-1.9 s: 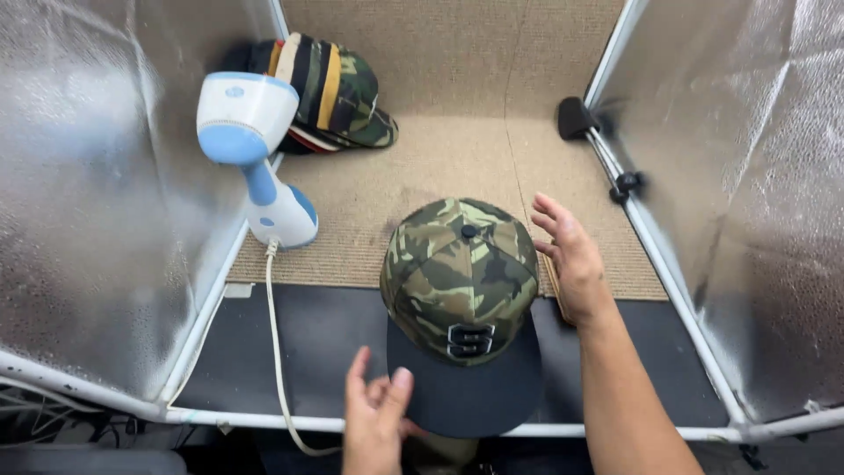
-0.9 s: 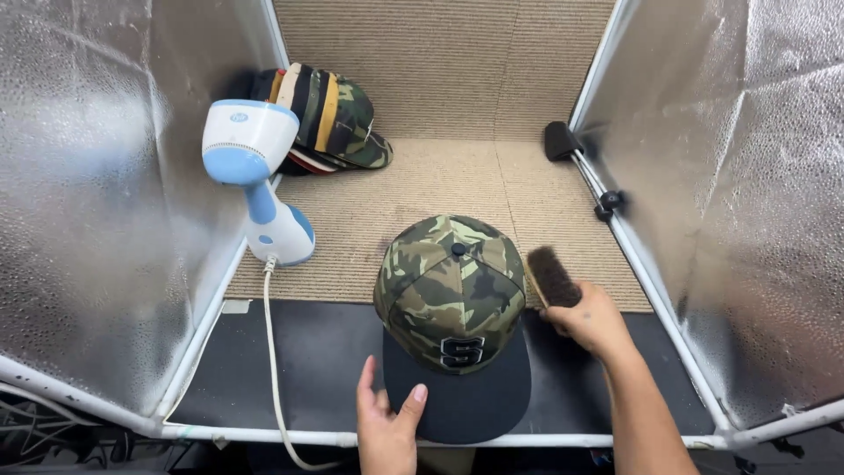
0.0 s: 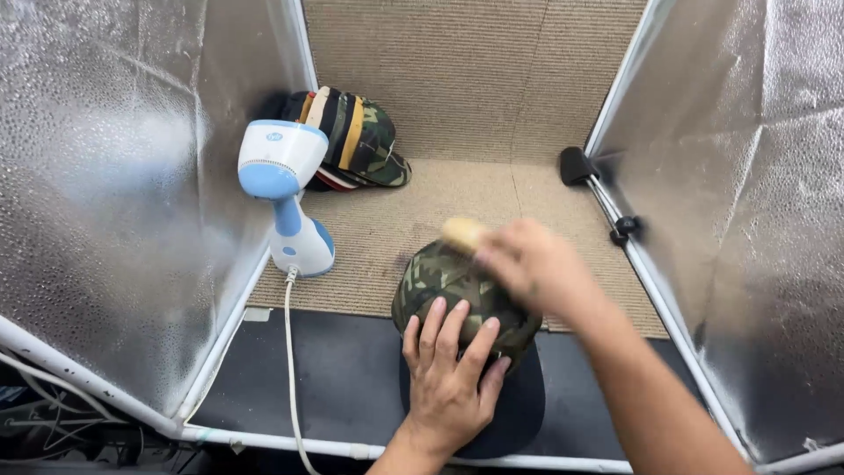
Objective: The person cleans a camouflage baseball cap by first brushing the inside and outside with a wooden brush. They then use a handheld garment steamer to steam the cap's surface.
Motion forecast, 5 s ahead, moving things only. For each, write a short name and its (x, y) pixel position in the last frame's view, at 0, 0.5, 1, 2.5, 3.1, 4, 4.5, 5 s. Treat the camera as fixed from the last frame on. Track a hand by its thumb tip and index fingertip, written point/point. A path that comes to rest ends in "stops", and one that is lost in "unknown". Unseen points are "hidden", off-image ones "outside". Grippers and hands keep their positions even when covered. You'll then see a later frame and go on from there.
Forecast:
wooden bristle brush: (485, 248) (485, 232) (469, 232) (543, 305) (509, 270) (561, 324) (538, 267) (533, 278)
left hand: (505, 357)/(494, 323) (504, 359)/(493, 324) (505, 331)/(485, 299) (499, 329)/(475, 297) (501, 332)/(473, 303) (501, 332)/(473, 304) (497, 335)/(472, 305) (494, 334)/(466, 295)
right hand: (479, 253)/(482, 243) (488, 224)/(483, 224) (471, 235)/(468, 224) (543, 323)/(549, 286) (510, 281)/(504, 255) (565, 310)/(556, 309) (535, 291)/(539, 262) (528, 302)/(564, 284)

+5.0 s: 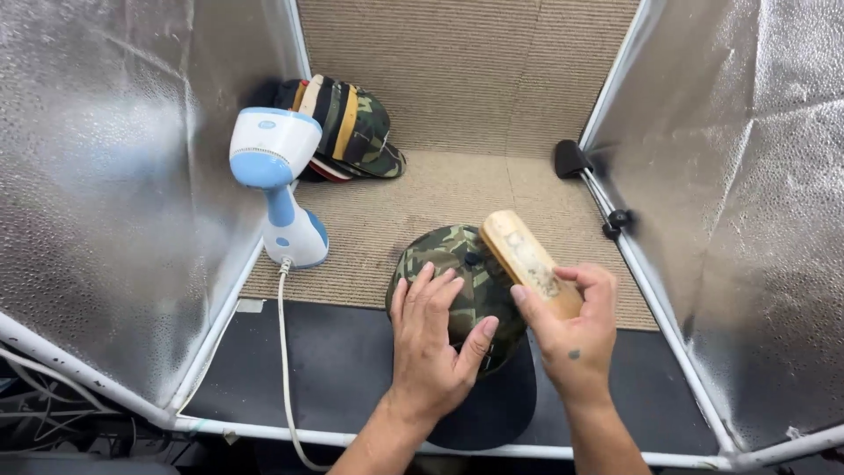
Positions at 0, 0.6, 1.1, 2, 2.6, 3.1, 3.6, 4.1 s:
wooden bristle brush: (530, 264) (478, 254) (453, 214) (416, 241) (378, 310) (462, 231) (515, 263) (465, 208)
left hand: (489, 323)/(462, 284) (460, 285)/(476, 240) (462, 210)/(451, 221) (418, 263)/(405, 230) (375, 311)/(369, 320) (467, 255)/(456, 224) (511, 276)/(514, 246) (464, 210)/(468, 197)
right hand: (523, 292)/(559, 273) (477, 356)/(484, 320) (474, 349)/(483, 315) (471, 347)/(481, 316) (475, 352)/(483, 317) (477, 353)/(483, 323) (473, 349)/(481, 315) (473, 348)/(480, 316)

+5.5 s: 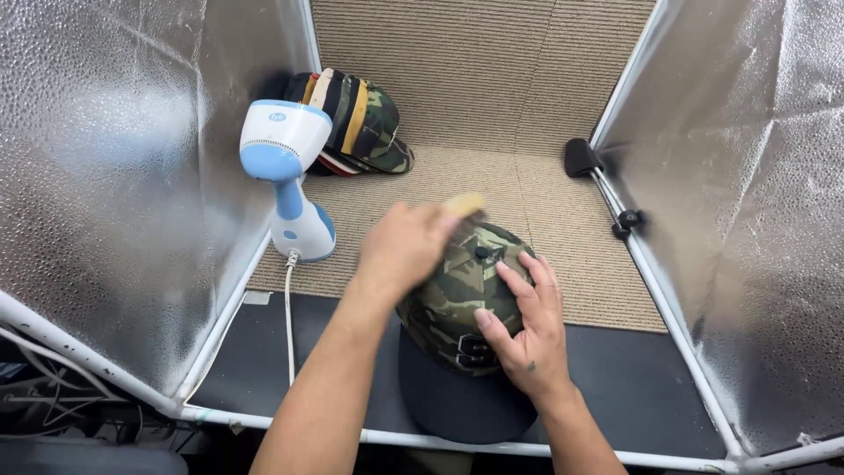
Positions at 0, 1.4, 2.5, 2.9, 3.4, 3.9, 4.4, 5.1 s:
wooden bristle brush: (448, 218) (382, 280) (380, 255) (495, 234) (506, 215) (444, 195) (408, 279) (466, 372)
left hand: (454, 208)/(445, 215) (381, 289)/(373, 288) (380, 268)/(370, 254) (483, 252)/(488, 226) (495, 214)/(501, 197) (436, 190)/(438, 187) (406, 316)/(380, 274) (465, 402)/(437, 350)
right hand: (483, 314)/(499, 269) (479, 310)/(500, 266) (478, 314)/(500, 269) (482, 313)/(500, 273) (483, 310)/(499, 270) (484, 309)/(500, 268) (487, 309)/(501, 268) (486, 401)/(469, 358)

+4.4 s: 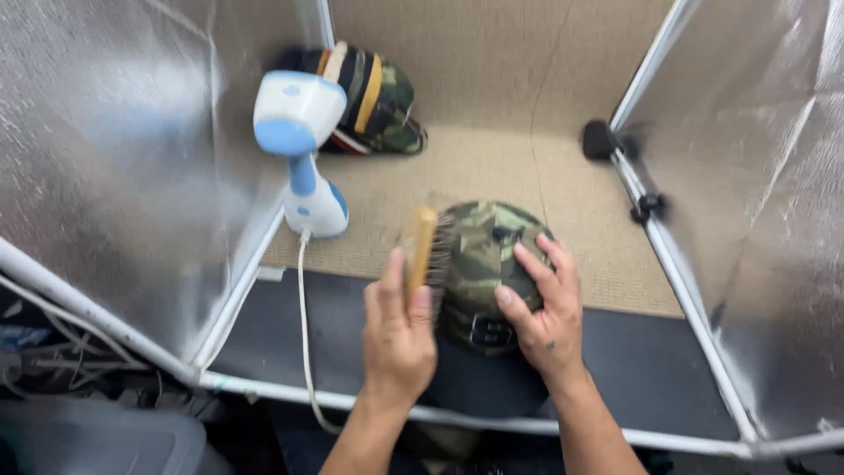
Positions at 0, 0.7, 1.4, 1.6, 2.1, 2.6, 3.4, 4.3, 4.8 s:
wooden bristle brush: (425, 259) (481, 353) (555, 223) (506, 226) (566, 287) (531, 208) (492, 243) (580, 353) (466, 365)
left hand: (421, 295)/(397, 253) (479, 383)/(452, 330) (431, 357)/(412, 331) (437, 354)/(415, 332) (433, 349)/(414, 327) (428, 348)/(415, 323) (431, 349)/(416, 325) (434, 361)/(433, 330) (406, 355)/(457, 338)
right hand: (503, 292)/(519, 252) (500, 382)/(485, 339) (573, 219)/(563, 198) (507, 250)/(503, 221) (579, 281)/(570, 265) (549, 205)/(537, 198) (492, 279)/(497, 244) (594, 391)/(592, 353) (476, 394)/(476, 353)

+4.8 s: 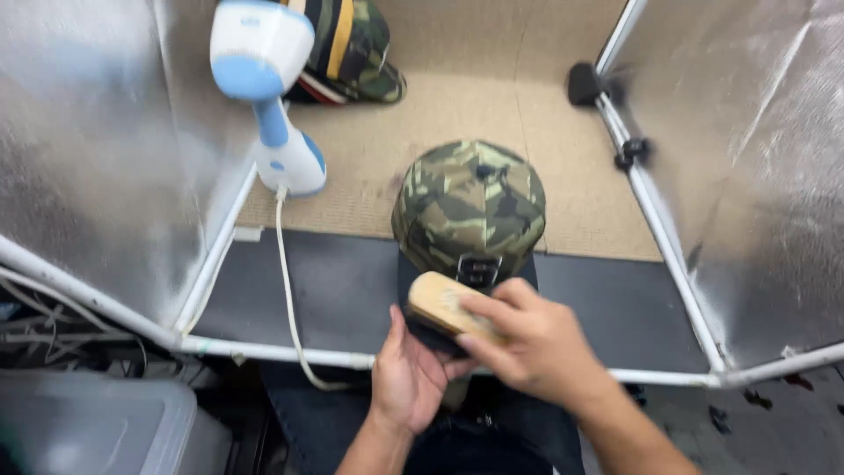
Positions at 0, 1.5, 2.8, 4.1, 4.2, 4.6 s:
wooden bristle brush: (455, 314) (586, 248) (547, 231) (505, 167) (530, 168) (552, 211)
left hand: (395, 309)/(445, 291) (435, 322)/(426, 294) stops
right hand: (466, 341)/(465, 302) (597, 275)/(610, 235) (551, 239)/(558, 223) (527, 168)/(525, 145) (549, 160)/(547, 192) (571, 199)/(547, 201)

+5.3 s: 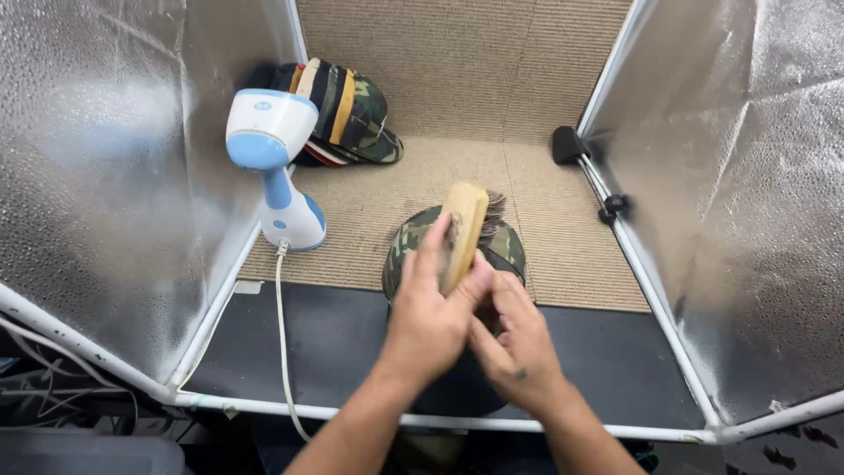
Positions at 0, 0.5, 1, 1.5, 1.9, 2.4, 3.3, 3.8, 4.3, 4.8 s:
wooden bristle brush: (466, 237) (449, 195) (478, 194) (457, 202) (390, 242) (435, 303) (415, 322) (474, 283) (468, 279) (434, 242)
left hand: (484, 272)/(445, 215) (454, 204)/(449, 188) (483, 190)/(480, 188) (451, 217)/(454, 197) (393, 269)/(380, 239) (440, 337)/(397, 293) (399, 338)/(396, 301) (477, 313)/(459, 257) (473, 317)/(466, 272) (445, 280)/(425, 234)
right hand: (465, 315)/(472, 258) (448, 318)/(467, 277) (453, 312)/(472, 271) (451, 317)/(469, 274) (496, 219)/(495, 226) (432, 203)/(431, 211) (430, 202)/(427, 206) (440, 200)/(435, 208) (440, 200)/(432, 203) (514, 180)/(513, 200)

